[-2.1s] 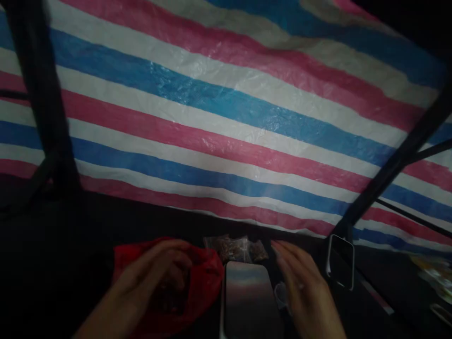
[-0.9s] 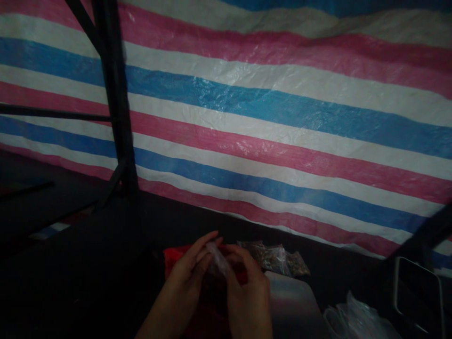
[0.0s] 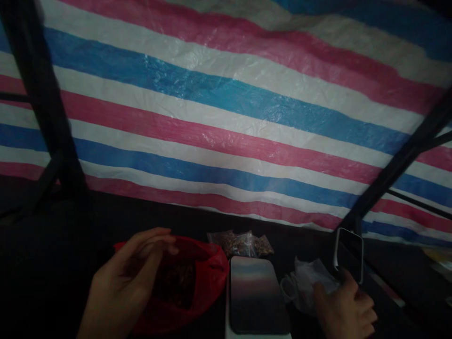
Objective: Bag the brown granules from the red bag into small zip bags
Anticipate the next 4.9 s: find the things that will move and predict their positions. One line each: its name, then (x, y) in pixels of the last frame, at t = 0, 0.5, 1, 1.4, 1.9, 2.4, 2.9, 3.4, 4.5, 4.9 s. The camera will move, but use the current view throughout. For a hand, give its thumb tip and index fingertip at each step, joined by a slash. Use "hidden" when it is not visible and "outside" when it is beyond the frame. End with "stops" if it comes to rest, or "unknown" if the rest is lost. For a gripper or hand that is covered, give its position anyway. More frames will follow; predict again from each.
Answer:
small clear zip bag: (262, 247) (258, 243) (219, 229) (187, 251) (196, 242) (187, 234) (183, 243) (175, 243) (184, 246) (190, 244)
left hand: (168, 239)/(166, 234) (171, 242)/(174, 241) (201, 243)/(202, 239) (189, 243)/(194, 250) (190, 244)/(193, 251) (179, 239)/(184, 243) (166, 243)/(175, 233) (167, 257)/(177, 238) (166, 254)/(174, 228) (170, 255)/(176, 229)
right hand: (315, 280)/(327, 269) (262, 239)/(258, 242) (210, 234)/(208, 243) (192, 259)/(182, 264) (190, 253)/(182, 259) (203, 228)/(204, 231) (184, 244)/(194, 222) (191, 236)/(188, 222) (200, 232)/(194, 231) (202, 232)/(196, 231)

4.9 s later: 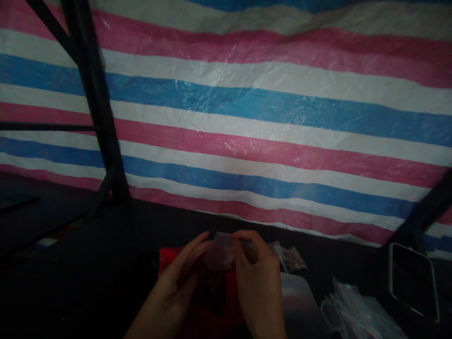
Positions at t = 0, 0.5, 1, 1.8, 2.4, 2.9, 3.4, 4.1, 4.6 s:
small clear zip bag: (220, 251) (284, 247) (349, 288) (236, 246) (212, 257) (323, 274) stops
small clear zip bag: (293, 259) (293, 259) (293, 259) (293, 259) (293, 259) (293, 259) (288, 255) (209, 259) (215, 243)
left hand: (202, 261)/(205, 236) (208, 262)/(206, 234) (202, 254)/(200, 231) (212, 254)/(209, 237) (203, 253)/(209, 246) (200, 246)/(201, 238) (204, 250)/(206, 242) (214, 255)/(211, 277) (213, 248)/(220, 253)
right hand: (232, 240)/(225, 238) (302, 239)/(303, 234) (368, 271)/(369, 268) (236, 243)/(234, 225) (224, 252)/(225, 228) (335, 260)/(341, 249) (287, 255)/(280, 263) (213, 267)/(207, 273) (227, 238)/(227, 239)

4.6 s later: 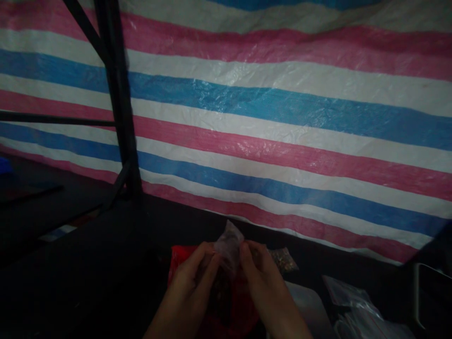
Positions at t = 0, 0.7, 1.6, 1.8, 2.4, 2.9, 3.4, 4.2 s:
small clear zip bag: (229, 247) (220, 250) (287, 251) (351, 279) (347, 275) stops
small clear zip bag: (284, 261) (284, 261) (284, 261) (284, 261) (283, 258) (249, 243) (229, 248) (238, 243)
left hand: (225, 251)/(230, 258) (209, 249)/(216, 241) (204, 241)/(210, 232) (202, 242)/(209, 234) (212, 241)/(215, 236) (239, 253)/(241, 246) (230, 261)/(226, 275) (220, 251)/(219, 242)
right hand: (238, 242)/(236, 243) (225, 246)/(226, 230) (302, 240)/(306, 235) (355, 270)/(361, 268) (276, 264)/(273, 272) (226, 261)/(224, 270) (225, 266)/(221, 274) (246, 239)/(254, 226)

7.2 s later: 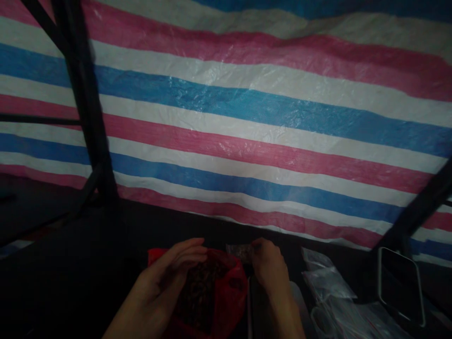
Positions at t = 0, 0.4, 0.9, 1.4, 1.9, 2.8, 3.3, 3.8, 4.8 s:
small clear zip bag: (240, 252) (220, 253) (206, 263) (204, 251) (211, 249) (204, 261) (213, 263) (212, 264) (291, 258)
left hand: (202, 257)/(202, 245) (214, 252)/(216, 264) (214, 264)/(207, 284) (202, 249)/(203, 260) (192, 265)/(202, 274) (200, 292)/(196, 235) (198, 298)/(197, 236) (207, 299)/(206, 239) (203, 260)/(202, 248)
right hand: (254, 252)/(250, 246) (241, 249)/(234, 241) (207, 254)/(200, 263) (217, 245)/(212, 255) (217, 238)/(230, 227) (203, 257)/(218, 225) (210, 257)/(225, 227) (212, 256)/(224, 227) (294, 251)/(303, 248)

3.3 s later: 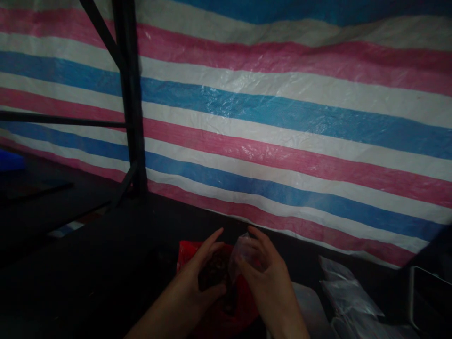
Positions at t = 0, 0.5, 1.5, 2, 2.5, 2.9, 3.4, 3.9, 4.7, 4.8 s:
red plastic bag of brown granules: (220, 287) (220, 287) (220, 287) (227, 283) (224, 276) (217, 282) (220, 279) (223, 274) (222, 284) (225, 293)
small clear zip bag: (242, 256) (241, 257) (311, 263) (314, 276) stops
left hand: (225, 288)/(221, 232) (234, 290)/(230, 235) (234, 252)/(228, 243) (201, 247)/(199, 235) (191, 246)/(192, 226) (198, 269)/(208, 251) (189, 268)/(189, 240) (193, 279)/(191, 244) (203, 322)/(246, 299) (201, 305)/(228, 264)
right hand: (237, 251)/(248, 225) (239, 251)/(248, 226) (315, 256)/(323, 255) (262, 264)/(255, 255) (272, 254)/(260, 238) (237, 277)/(227, 267) (272, 276)/(247, 258) (280, 269)/(256, 244) (243, 298)/(227, 271) (249, 308)/(237, 260)

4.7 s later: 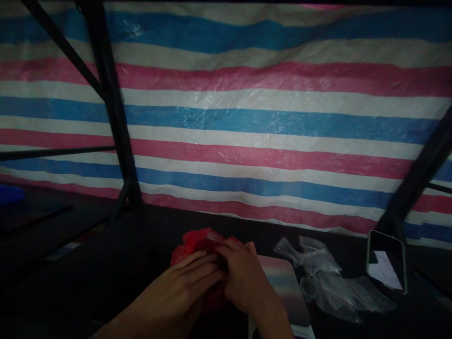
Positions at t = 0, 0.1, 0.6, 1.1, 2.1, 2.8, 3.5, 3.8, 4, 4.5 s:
small clear zip bag: (287, 250) (287, 250) (287, 250) (286, 250) (253, 246) (215, 243) (181, 241) (184, 246) (185, 247) (210, 249)
left hand: (192, 292)/(225, 271) (191, 282)/(212, 249) (195, 295)/(209, 247) (210, 243)/(222, 242) (255, 249)/(251, 237) unknown
right hand: (225, 271)/(211, 254) (231, 279)/(220, 246) (234, 279)/(223, 248) (295, 244)/(292, 237) (259, 249)/(260, 247) (315, 291)/(312, 273) (227, 254)/(221, 258) (220, 262)/(210, 258) (211, 262)/(203, 256) (220, 247)/(215, 234)

